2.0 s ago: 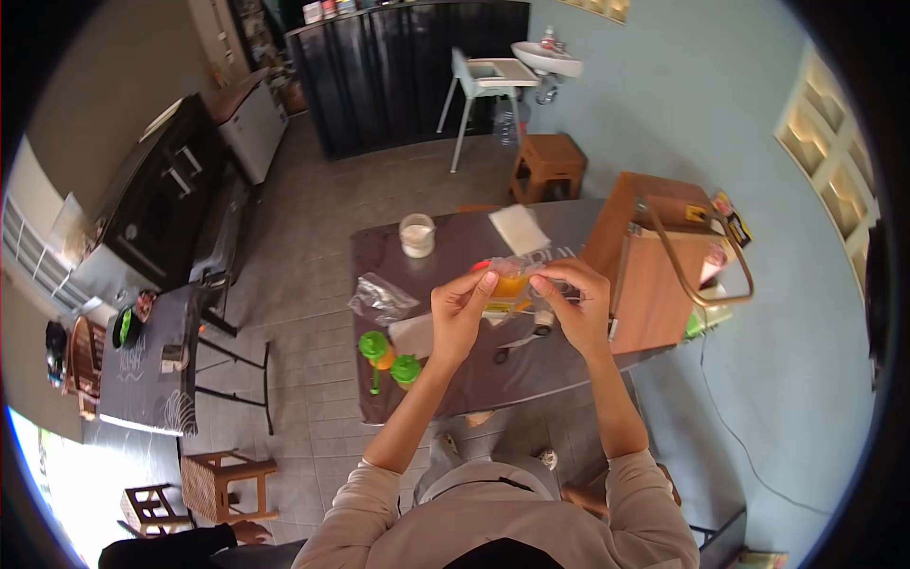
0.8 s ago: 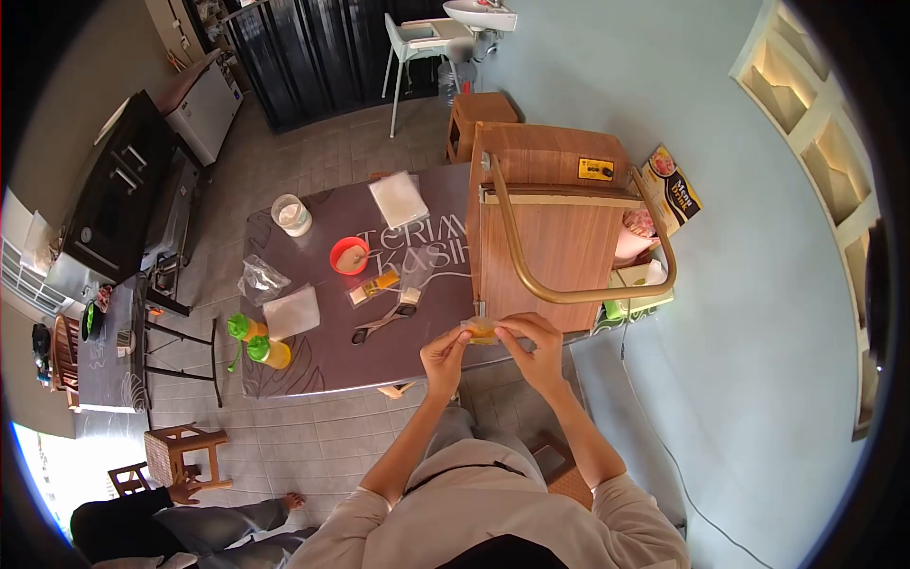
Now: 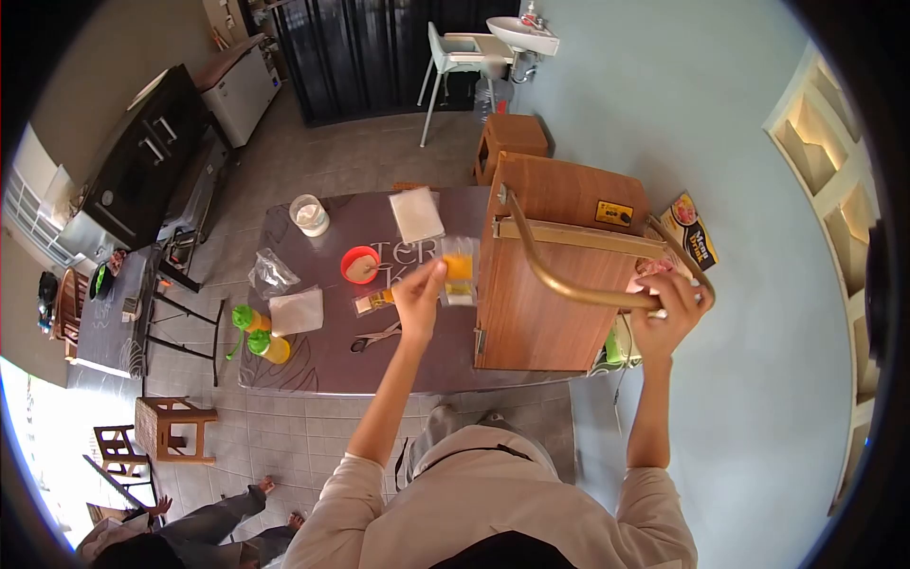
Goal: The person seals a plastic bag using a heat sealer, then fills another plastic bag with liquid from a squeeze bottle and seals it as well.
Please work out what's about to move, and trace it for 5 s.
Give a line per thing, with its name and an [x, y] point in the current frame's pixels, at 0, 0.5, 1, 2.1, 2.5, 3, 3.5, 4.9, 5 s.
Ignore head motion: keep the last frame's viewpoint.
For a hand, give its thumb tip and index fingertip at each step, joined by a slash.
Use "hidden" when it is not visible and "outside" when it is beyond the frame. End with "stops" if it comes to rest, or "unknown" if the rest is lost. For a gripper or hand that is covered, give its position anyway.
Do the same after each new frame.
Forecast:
clear plastic bag with yellow liquid: [458, 270] [449, 231] [498, 290] [528, 256] stops
gold heat sealer handle: [619, 299] [621, 185] [633, 118] [631, 166] [616, 229] [606, 314] [597, 339] stops
left hand: [440, 267]/[440, 259] [430, 221]/[431, 213] [486, 286]/[487, 279] [519, 248]/[516, 245] [518, 246]/[515, 244] [514, 253]/[515, 247] [520, 248]/[520, 249] stops
right hand: [648, 291]/[644, 287] [675, 199]/[671, 192] [663, 133]/[656, 130] [671, 184]/[664, 182] [664, 241]/[662, 237] [638, 318]/[634, 314] [617, 339]/[612, 334] [610, 339]/[609, 335] [609, 339]/[608, 335]

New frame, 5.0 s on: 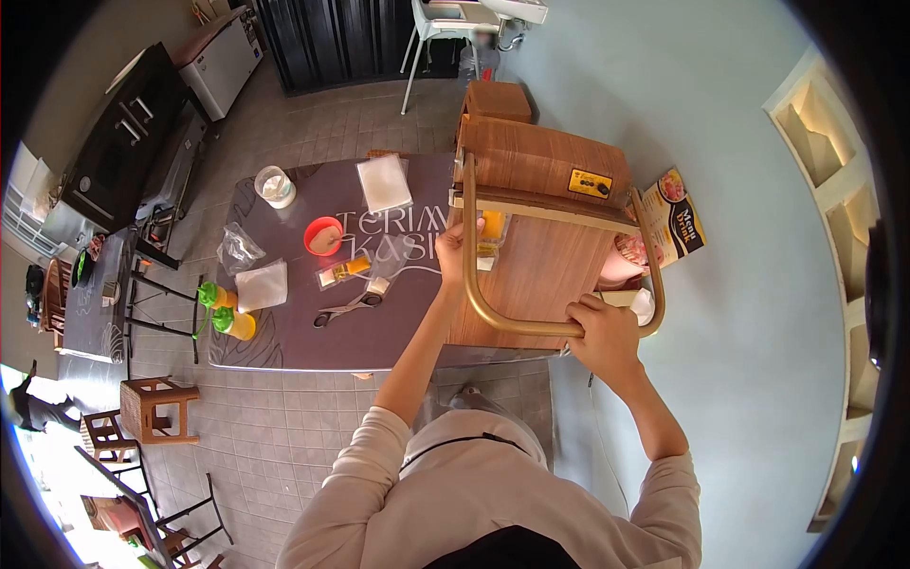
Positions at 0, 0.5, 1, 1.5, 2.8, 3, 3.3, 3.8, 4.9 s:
right hand: [576, 324]/[574, 319] [575, 322]/[574, 319] [573, 321]/[571, 317] [580, 316]/[581, 313] [591, 303]/[595, 305] [581, 314]/[585, 314] [576, 319]/[577, 315] stops

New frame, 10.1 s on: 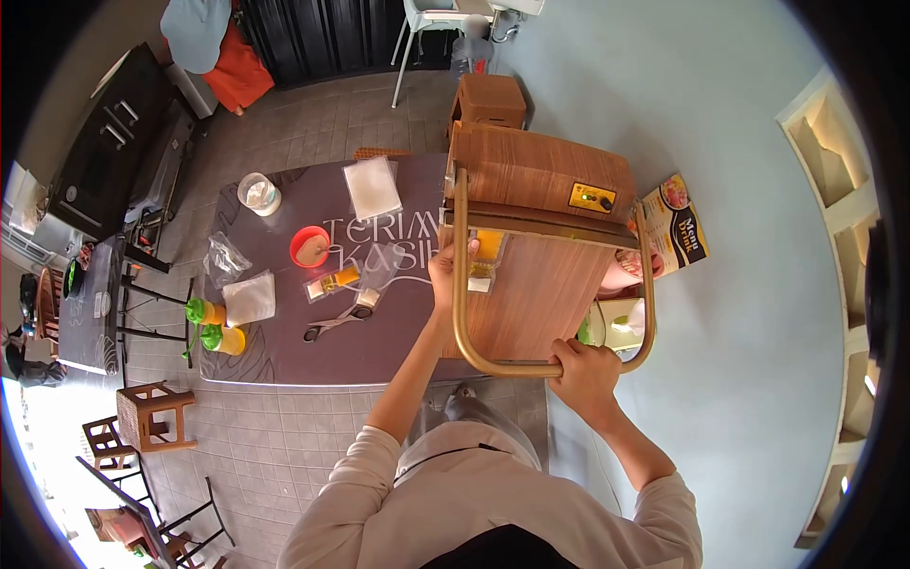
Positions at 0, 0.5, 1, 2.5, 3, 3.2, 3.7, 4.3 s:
gold heat sealer handle: [546, 370] [545, 370] [601, 285] [586, 325] [552, 367] stops
left hand: [476, 241]/[479, 243] [476, 240]/[478, 244] [472, 253]/[472, 248] [474, 249]/[478, 253] stops
right hand: [560, 356]/[566, 362] [563, 357]/[566, 362] [644, 284]/[650, 283] [620, 312]/[627, 313] [571, 351]/[576, 354] [562, 352]/[568, 350] stops

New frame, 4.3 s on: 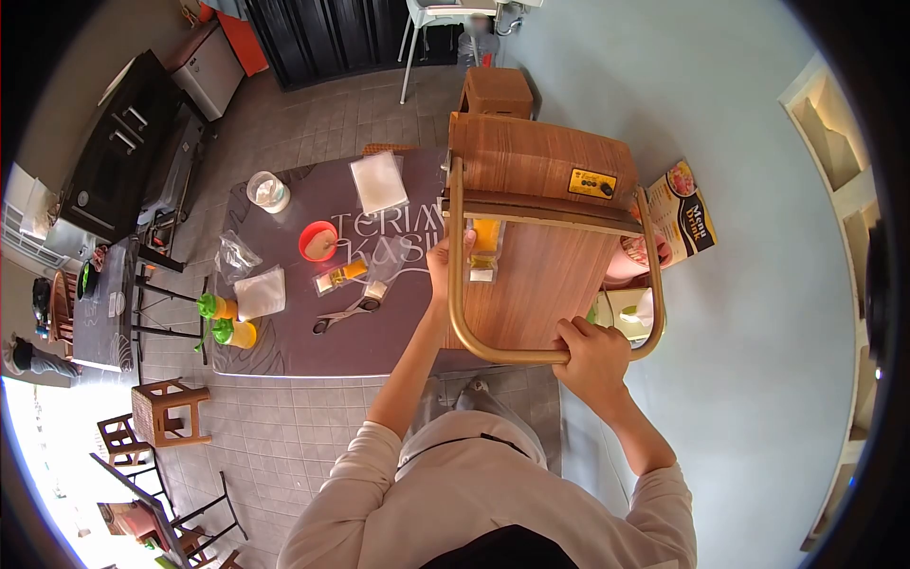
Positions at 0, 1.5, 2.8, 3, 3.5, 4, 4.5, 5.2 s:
clear plastic bag with yellow liquid: [485, 240] [485, 240] [488, 241] [485, 240] [482, 251] [360, 319] [284, 410] [273, 388]
gold heat sealer handle: [549, 357] [549, 366] [551, 362] [551, 358] [597, 246] [558, 355] [566, 357] [566, 357]
left hand: [471, 230]/[474, 248] [473, 236]/[477, 230] [472, 241]/[475, 233] [473, 238]/[478, 238] [467, 246]/[470, 243] [342, 327]/[346, 317] [269, 408]/[271, 395] [266, 403]/[277, 394]
right hand: [560, 344]/[565, 337] [558, 372]/[561, 373] [556, 371]/[563, 369] [558, 368]/[566, 364] [631, 254]/[652, 253] [558, 354]/[570, 350] [302, 433]/[302, 416] [270, 377]/[273, 375]

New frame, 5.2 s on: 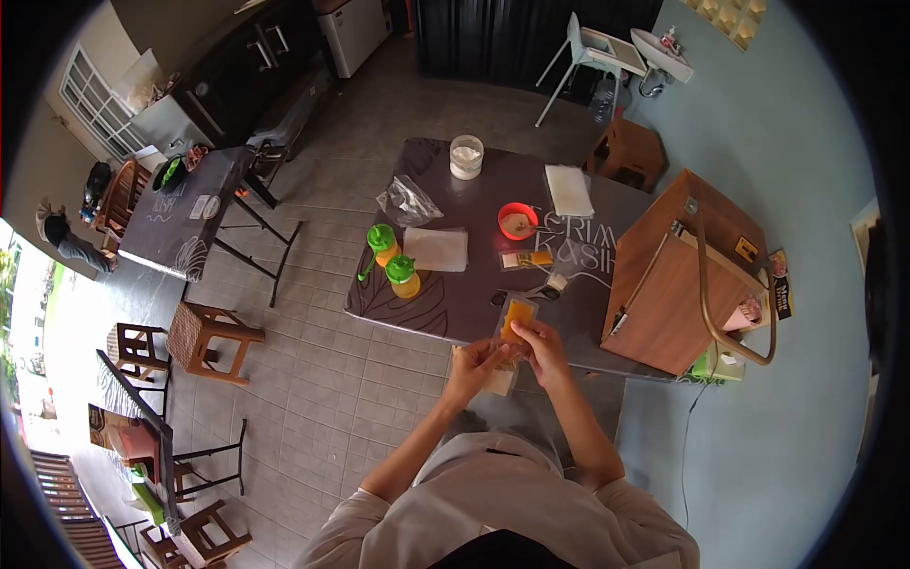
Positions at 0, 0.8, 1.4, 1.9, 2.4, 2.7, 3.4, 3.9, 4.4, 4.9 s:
clear plastic bag with yellow liquid: [513, 336] [527, 279] [523, 249] stops
clear plastic bag with white powder: [564, 272] [564, 272] [564, 272] [569, 265] [583, 267] [539, 261] [493, 266] [492, 271] [501, 270] [509, 261]
left hand: [505, 349]/[511, 343] [507, 286]/[505, 291] [495, 267]/[496, 272] [498, 266]/[492, 267] [507, 261]/[500, 255] [539, 250]/[539, 244] [489, 278]/[489, 273] [486, 282]/[488, 275] [496, 276]/[497, 276] [496, 270]/[499, 264]
right hand: [517, 323]/[511, 323] [537, 279]/[535, 281] [552, 279]/[551, 276] [560, 274]/[586, 267] [574, 283]/[576, 284] [531, 281]/[535, 276] [507, 252]/[509, 246] [505, 265]/[505, 260] [512, 252]/[513, 250] [526, 256]/[519, 249]

